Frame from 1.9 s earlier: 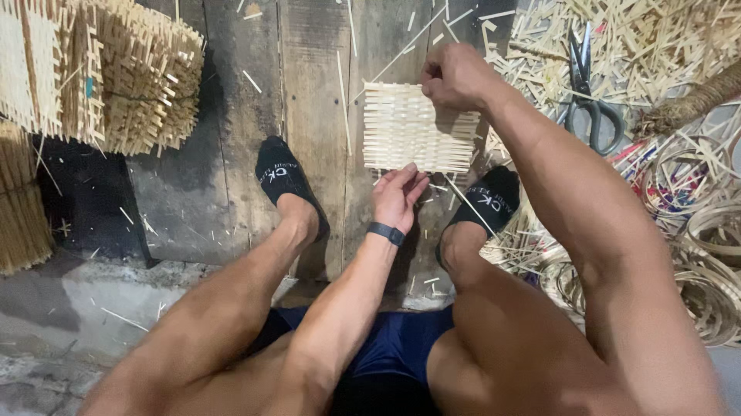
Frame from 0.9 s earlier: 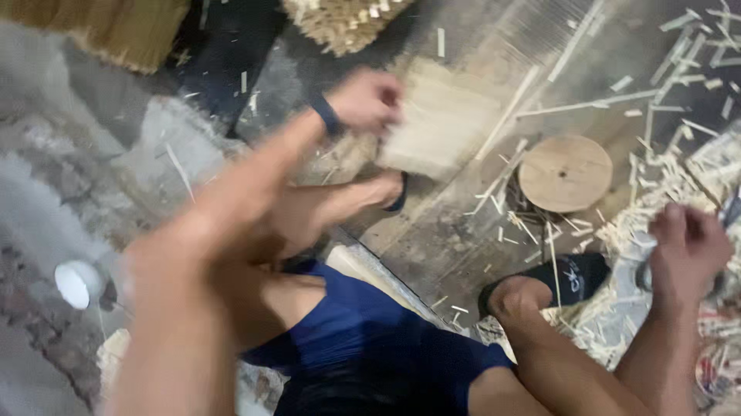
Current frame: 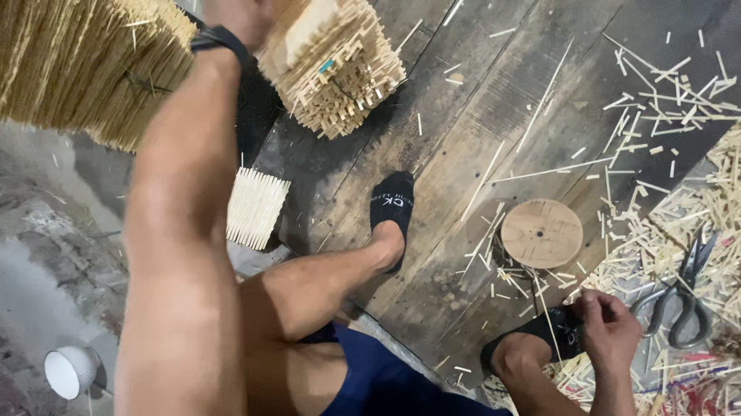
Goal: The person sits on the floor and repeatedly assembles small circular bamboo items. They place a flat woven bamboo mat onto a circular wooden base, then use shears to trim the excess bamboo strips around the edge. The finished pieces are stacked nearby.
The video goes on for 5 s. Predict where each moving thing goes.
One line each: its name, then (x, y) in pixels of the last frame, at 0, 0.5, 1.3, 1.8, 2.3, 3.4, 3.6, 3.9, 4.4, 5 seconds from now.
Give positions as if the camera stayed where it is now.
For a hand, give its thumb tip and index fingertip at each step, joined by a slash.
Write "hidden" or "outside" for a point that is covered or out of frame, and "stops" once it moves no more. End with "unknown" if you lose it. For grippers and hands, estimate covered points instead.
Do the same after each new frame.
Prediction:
woven bamboo mat: (299, 29) (566, 227) (549, 238) (552, 235) (547, 234) (554, 237) stops
thin bamboo ring: hidden hidden hidden hidden hidden outside outside (674, 388) (585, 353) (611, 229)
left hand: (280, 4)/(270, 2) (499, 257)/(516, 252) (481, 221)/(459, 202) (492, 262)/(487, 261) (491, 262)/(493, 263) (563, 337)/(571, 323) (686, 384)/(717, 363) (657, 330)/(675, 320) (637, 230)/(610, 281) (557, 166)/(563, 191)
right hand: (589, 295)/(586, 297) (600, 269)/(574, 261) (559, 248)/(565, 246) (562, 245)/(576, 242) (550, 201)/(554, 193) outside (726, 390)/(739, 391) (701, 373)/(740, 358) (597, 299)/(605, 298) (698, 270)/(652, 257)

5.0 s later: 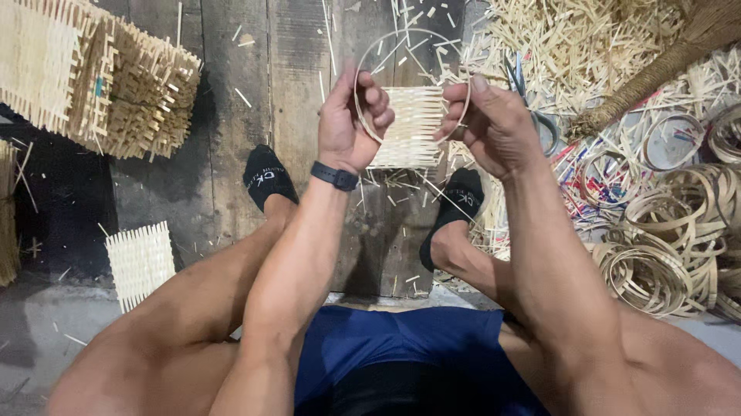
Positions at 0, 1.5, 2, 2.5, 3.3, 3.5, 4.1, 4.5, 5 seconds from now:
thin bamboo ring: (412, 88) (392, 131) (392, 131) (394, 131) (400, 132) (401, 134) (400, 135) (398, 139) (390, 131)
left hand: (346, 62)/(364, 80) (356, 123)/(352, 118) (360, 120)/(358, 113) (362, 121)/(358, 114) (403, 93)/(402, 87) (404, 94)/(401, 85) (399, 98)/(397, 96) (396, 98)/(395, 101) (380, 91)/(373, 99)
right hand: (476, 77)/(452, 90) (426, 123)/(431, 117) (423, 120)/(430, 115) (418, 121)/(425, 114) (388, 163)/(388, 178) (390, 162)/(389, 175) (410, 146)/(418, 154) (413, 108)/(421, 115) (539, 31)/(543, 38)

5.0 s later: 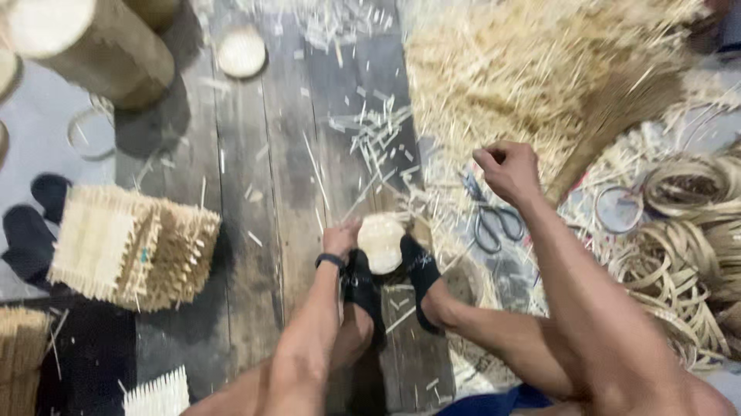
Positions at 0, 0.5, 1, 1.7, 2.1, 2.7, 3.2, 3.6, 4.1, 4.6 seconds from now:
woven bamboo mat: (381, 242) (389, 231) (395, 227) (403, 221) (414, 223) (414, 224) (410, 225) (414, 230) (407, 231) (408, 228)
round wooden base with handle: hidden (384, 228) (387, 244) (395, 233) (409, 237) (409, 237) (405, 238) (409, 243) (403, 243) (404, 241)
metal shears: (487, 211) (487, 211) (487, 208) (468, 253) (457, 241) (447, 232) (450, 234) (449, 232) stops
thin bamboo ring: (381, 242) (384, 224) hidden hidden hidden hidden hidden hidden hidden hidden
left hand: (366, 212)/(362, 219) (375, 213)/(366, 206) (396, 273)/(383, 243) (414, 246)/(383, 218) (428, 249)/(397, 220) (420, 262)/(416, 220) (415, 261)/(399, 222) (407, 267)/(413, 224) (397, 269)/(415, 233) (413, 266)/(412, 230)
right hand: (474, 154)/(480, 157) (558, 256)/(569, 256) (484, 240)/(499, 223) (466, 269)/(482, 260) (470, 254)/(483, 246) (468, 246)/(482, 234) (469, 246)/(483, 241) (467, 248)/(479, 231) (468, 242)/(476, 231) (457, 250)/(476, 226)

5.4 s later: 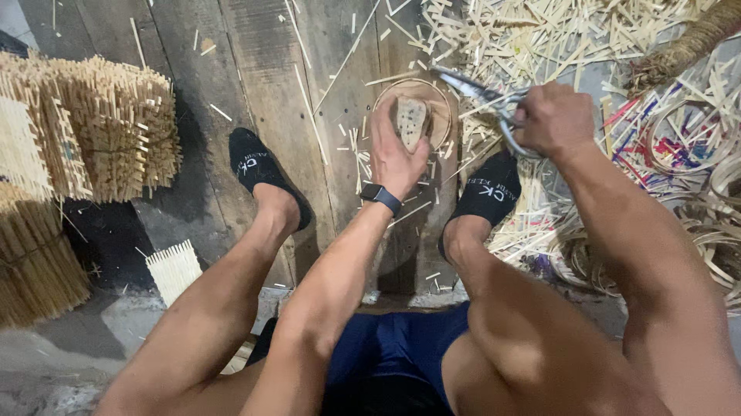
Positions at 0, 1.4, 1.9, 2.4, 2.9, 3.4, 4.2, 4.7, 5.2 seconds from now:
woven bamboo mat: (412, 114) (433, 129) (422, 127) (427, 112) (393, 130) hidden hidden hidden hidden
woven bamboo mat: hidden hidden hidden hidden hidden (14, 124) (28, 119) (144, 58) (397, 121)
round wooden base with handle: (412, 118) (433, 133) (422, 127) (447, 138) (450, 130) (456, 124) (403, 109) (403, 109) hidden
metal shears: (496, 102) (554, 75) stops
thin bamboo ring: hidden (433, 129) (422, 127) (427, 112) (393, 130) hidden hidden hidden hidden
left hand: (420, 140)/(391, 98) (418, 90)/(413, 89) (395, 136)/(407, 132) (410, 127)/(410, 118) (369, 95)/(370, 110) (399, 82)/(395, 91) (71, 126)/(20, 120) (163, 109)/(169, 102) (362, 130)/(333, 112)
right hand: (517, 115)/(534, 110) (459, 107)/(460, 107) (450, 136)/(457, 145) (439, 144)/(459, 121) (475, 132)/(458, 133) (479, 130)/(461, 118) (460, 136)/(457, 142) (467, 116)/(451, 127) (441, 118)/(451, 115)

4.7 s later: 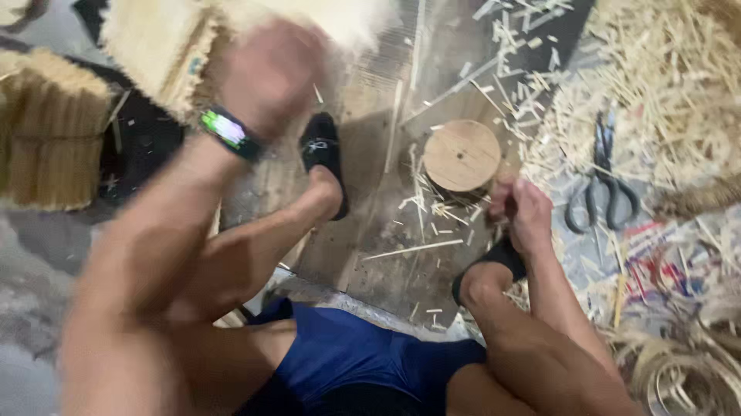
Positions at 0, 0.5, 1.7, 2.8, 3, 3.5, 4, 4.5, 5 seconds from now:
woven bamboo mat: (330, 21) (465, 160) (468, 151) stops
thin bamboo ring: outside outside outside outside (648, 261) outside (630, 209) (534, 266) (498, 241)
left hand: (301, 67)/(311, 63) (423, 157)/(405, 133) (424, 187)/(449, 167) (452, 176)/(462, 160) (447, 182)/(456, 165) (489, 195)/(497, 180) (566, 215)/(577, 209) (540, 117)/(553, 185) (498, 108)/(503, 162)
right hand: (520, 181)/(500, 185) (495, 175)/(504, 176) (607, 183)/(616, 182) outside (610, 264)/(618, 266) (727, 275)/(715, 276) (649, 230)/(698, 227) (545, 218)/(534, 192) (488, 179)/(501, 162)

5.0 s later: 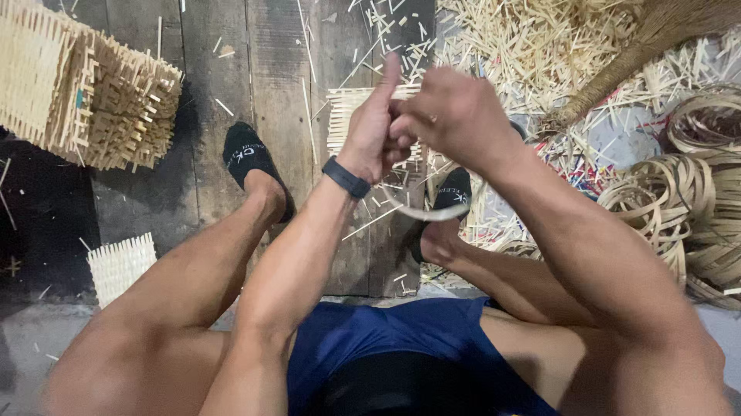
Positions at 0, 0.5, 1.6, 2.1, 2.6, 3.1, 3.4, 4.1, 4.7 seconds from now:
thin bamboo ring: (424, 179) (396, 119) (376, 133) (377, 129) (379, 130) (383, 132) (385, 132) (384, 131) (375, 136)
left hand: (385, 66)/(406, 113) (370, 64)/(373, 77) (342, 131)/(339, 122) (344, 126)/(339, 119) (349, 129)/(341, 122) (381, 101)/(380, 96) (380, 98)/(379, 94) (382, 93)/(380, 96) (366, 97)/(359, 90)
right hand: (396, 126)/(402, 109) (445, 69)/(442, 97) (409, 127)/(414, 119) (411, 120)/(414, 114) (410, 121)/(416, 113) (397, 138)/(405, 143) (373, 164)/(372, 177) (408, 110)/(414, 120) (364, 90)/(376, 93)

